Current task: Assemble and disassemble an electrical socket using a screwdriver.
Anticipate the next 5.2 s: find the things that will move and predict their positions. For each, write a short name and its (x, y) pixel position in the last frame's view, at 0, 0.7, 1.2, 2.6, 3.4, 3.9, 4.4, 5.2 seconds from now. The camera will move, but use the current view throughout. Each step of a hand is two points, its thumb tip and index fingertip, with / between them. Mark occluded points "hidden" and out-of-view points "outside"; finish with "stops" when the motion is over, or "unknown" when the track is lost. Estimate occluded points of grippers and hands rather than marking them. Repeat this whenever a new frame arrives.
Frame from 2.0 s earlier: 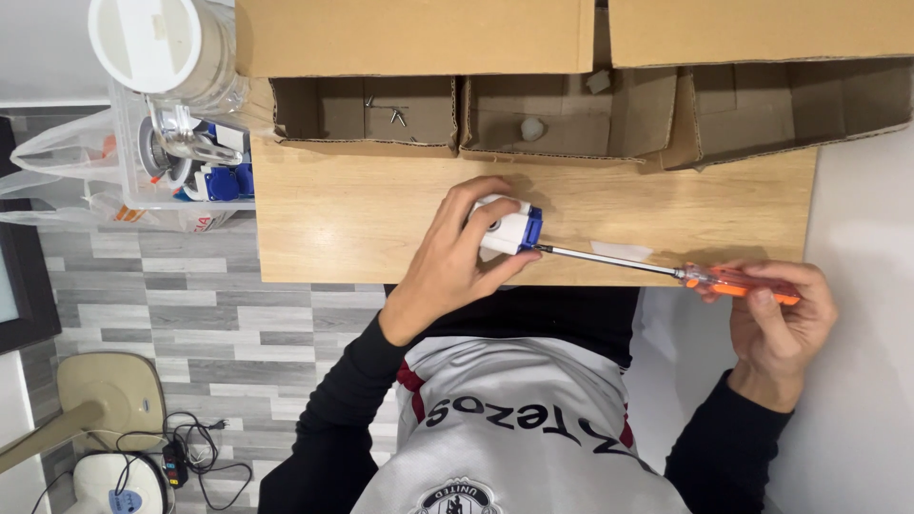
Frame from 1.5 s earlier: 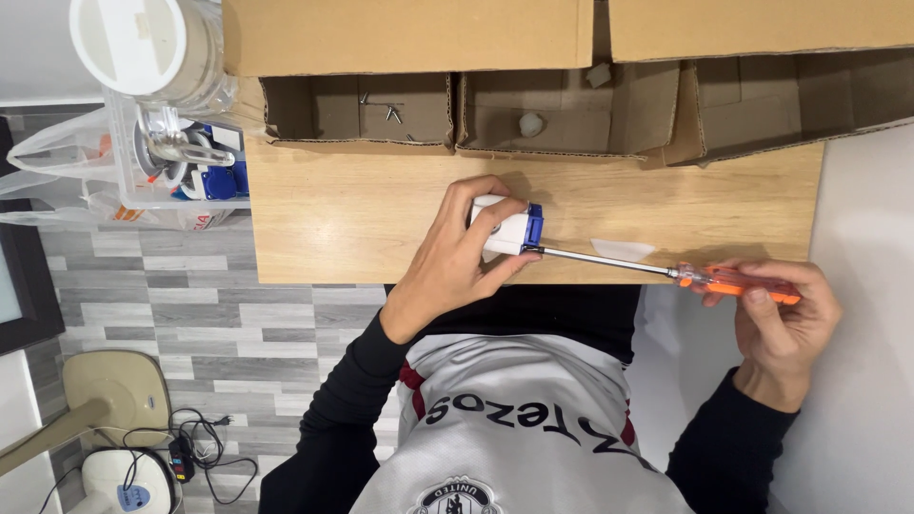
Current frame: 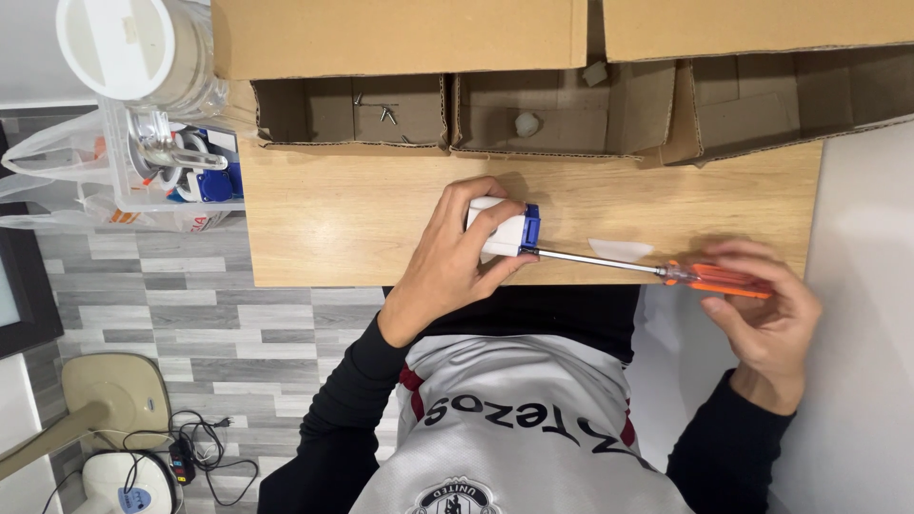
orange-handled screwdriver: (660, 271) (656, 274) (658, 269) (654, 274) (659, 275) (660, 272) (662, 273) (684, 272)
left hand: (537, 258)/(518, 205) (518, 254)/(517, 200) (517, 254)/(514, 196) (518, 244)/(516, 192) (521, 245)/(515, 195) (523, 245)/(515, 194) (522, 245)/(515, 190) (536, 246)/(539, 237)
right hand: (702, 298)/(722, 260) (706, 295)/(713, 258) (695, 291)/(721, 274) (723, 274)/(708, 262) (709, 295)/(725, 274) (717, 284)/(718, 270) (732, 286)/(719, 267) (749, 299)/(759, 287)

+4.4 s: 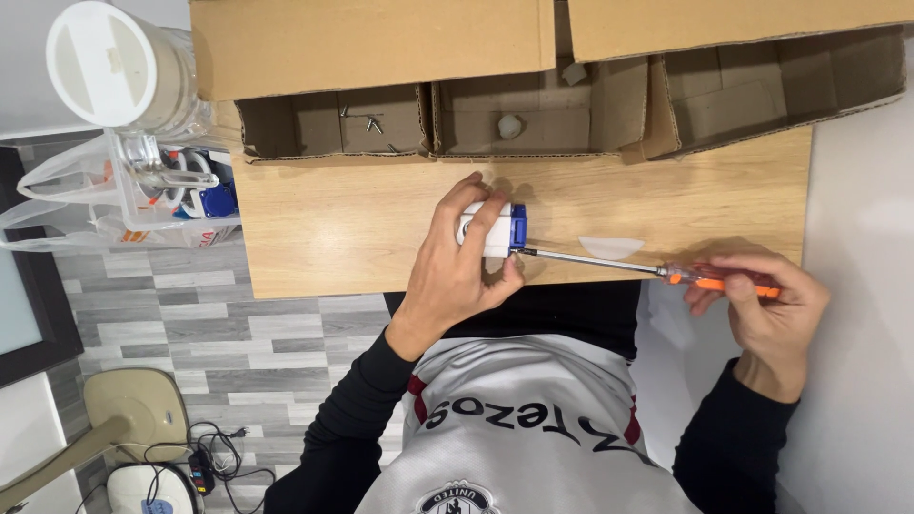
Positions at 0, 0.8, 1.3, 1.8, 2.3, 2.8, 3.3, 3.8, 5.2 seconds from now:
orange-handled screwdriver: (658, 270) (681, 268) (708, 250) (690, 245) (677, 257) (665, 257) (658, 259) stops
left hand: (513, 249)/(502, 196) (525, 250)/(527, 241) (384, 157)/(352, 161) (527, 268)/(510, 206) (511, 246)/(519, 214) (519, 254)/(523, 216) (521, 261)/(521, 218) stops
right hand: (729, 281)/(716, 262) (748, 293)/(758, 281) (770, 290)/(784, 270) (781, 268)/(781, 256) (775, 269)/(774, 259) (759, 268)/(758, 257) (720, 277)/(728, 256) (724, 260)/(710, 254) (696, 288)/(722, 265)

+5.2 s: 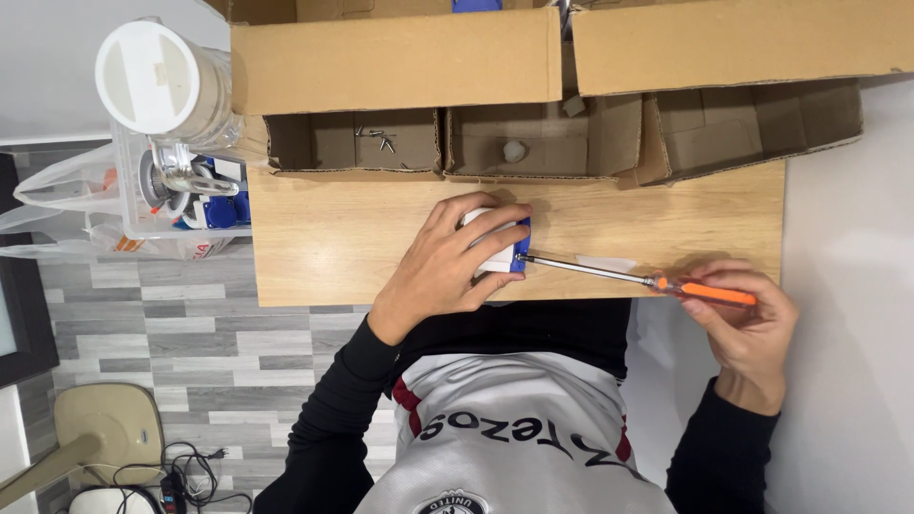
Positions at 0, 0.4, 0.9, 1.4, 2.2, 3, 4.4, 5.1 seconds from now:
orange-handled screwdriver: (647, 281) (645, 283) (645, 281) (644, 282) (647, 276) (645, 275) (688, 243) (678, 256)
small metal screw: (518, 257) (519, 256) (517, 255) (517, 254) (517, 253) (516, 254) (416, 138) hidden
left hand: (523, 273)/(526, 231) (522, 271)/(533, 229) (526, 272)/(532, 228) (514, 259)/(530, 225) (513, 251)/(527, 227) (510, 252)/(526, 228) (427, 152)/(404, 154) (537, 269)/(516, 214)
right hand: (685, 304)/(709, 283) (693, 302)/(702, 283) (697, 293)/(703, 277) (701, 284)/(696, 274) (689, 300)/(712, 279) (694, 299)/(699, 264) (731, 290)/(752, 272) (763, 276)/(769, 269)

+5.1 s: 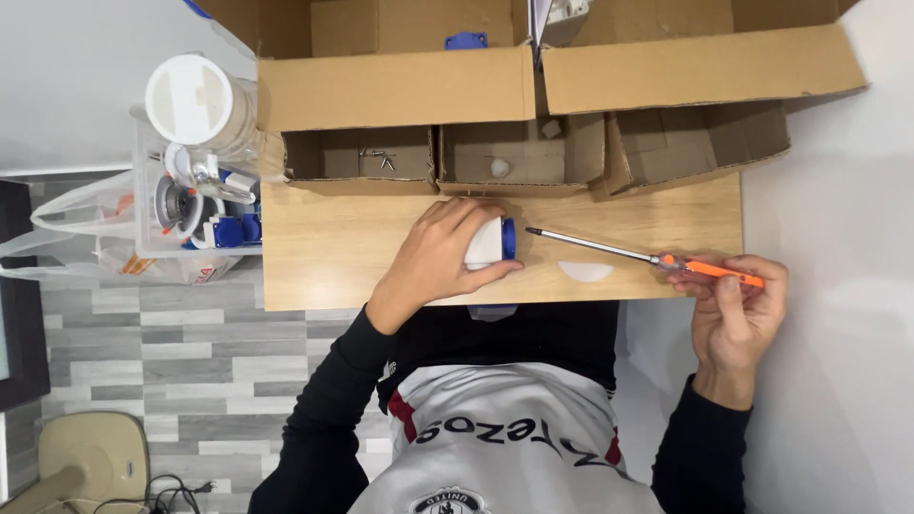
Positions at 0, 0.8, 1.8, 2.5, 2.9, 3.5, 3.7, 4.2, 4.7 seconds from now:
orange-handled screwdriver: (651, 258) (646, 283) (630, 285) stops
left hand: (520, 267)/(500, 218) (518, 271)/(505, 251) (509, 265)/(518, 248) stops
right hand: (727, 274)/(732, 267) (724, 290)/(728, 282) (688, 294)/(692, 283) (682, 284)/(668, 284) (660, 308)/(681, 287) (663, 307)/(686, 284) (684, 285)/(669, 279) (674, 302)/(673, 274) (664, 308)/(688, 286)

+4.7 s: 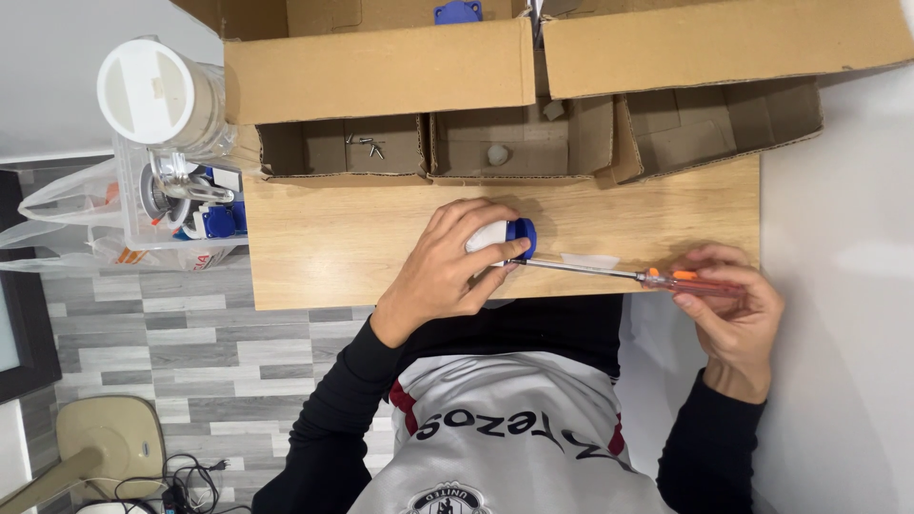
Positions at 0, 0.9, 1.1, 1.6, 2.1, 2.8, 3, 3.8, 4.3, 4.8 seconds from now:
orange-handled screwdriver: (638, 277) (634, 278) (635, 278) (634, 277) (635, 273) (637, 273) (638, 275) (643, 275) (658, 275) (684, 257)
small metal screw: (506, 261) (505, 261) (504, 260) (505, 258) (505, 260) (504, 259) (505, 259) (506, 256) (523, 253) (372, 149)
left hand: (516, 264)/(525, 244) (504, 262)/(521, 244) (501, 259)/(521, 245) (503, 258)/(521, 245) (502, 258)/(521, 246) (502, 256)/(523, 244) (503, 256)/(522, 244) (510, 252)/(521, 242) (520, 253)/(518, 250) (378, 143)/(357, 159)
right hand: (675, 299)/(702, 277) (704, 273)/(688, 260) (688, 285)/(696, 268) (705, 269)/(688, 263) (696, 289)/(688, 257) (700, 272)/(690, 262) (693, 291)/(705, 273) (690, 300)/(706, 290) (705, 301)/(728, 293) (738, 293)/(749, 275)

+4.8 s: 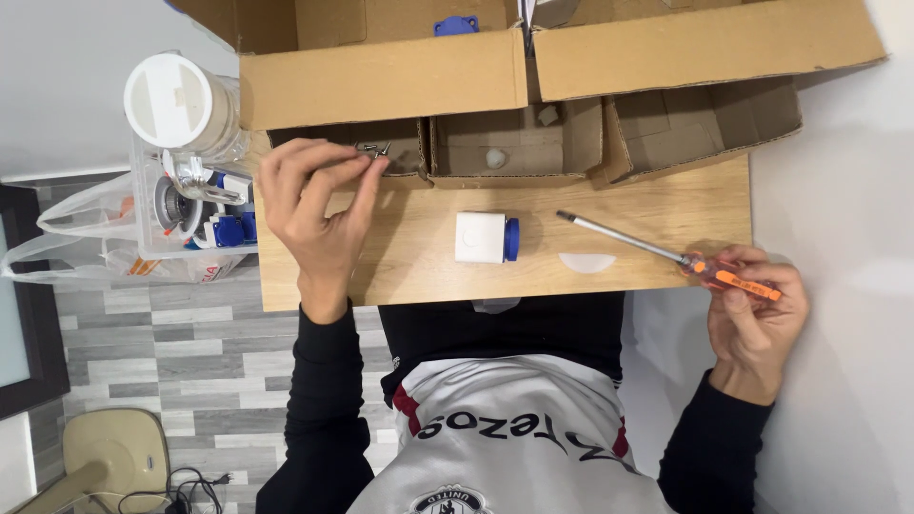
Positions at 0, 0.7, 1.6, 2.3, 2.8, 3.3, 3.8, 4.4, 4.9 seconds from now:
orange-handled screwdriver: (680, 258) (675, 267) (647, 276) (639, 277) stops
left hand: (382, 149)/(362, 164) (521, 279)/(505, 222) (519, 264)/(515, 244) stops
right hand: (733, 291)/(743, 275) (756, 279)/(758, 272) (726, 283)/(726, 275) (700, 280)/(695, 275) (686, 294)/(697, 274) (684, 285)/(687, 268) (695, 279)/(676, 273) (698, 281)/(677, 266) (672, 298)/(682, 269)

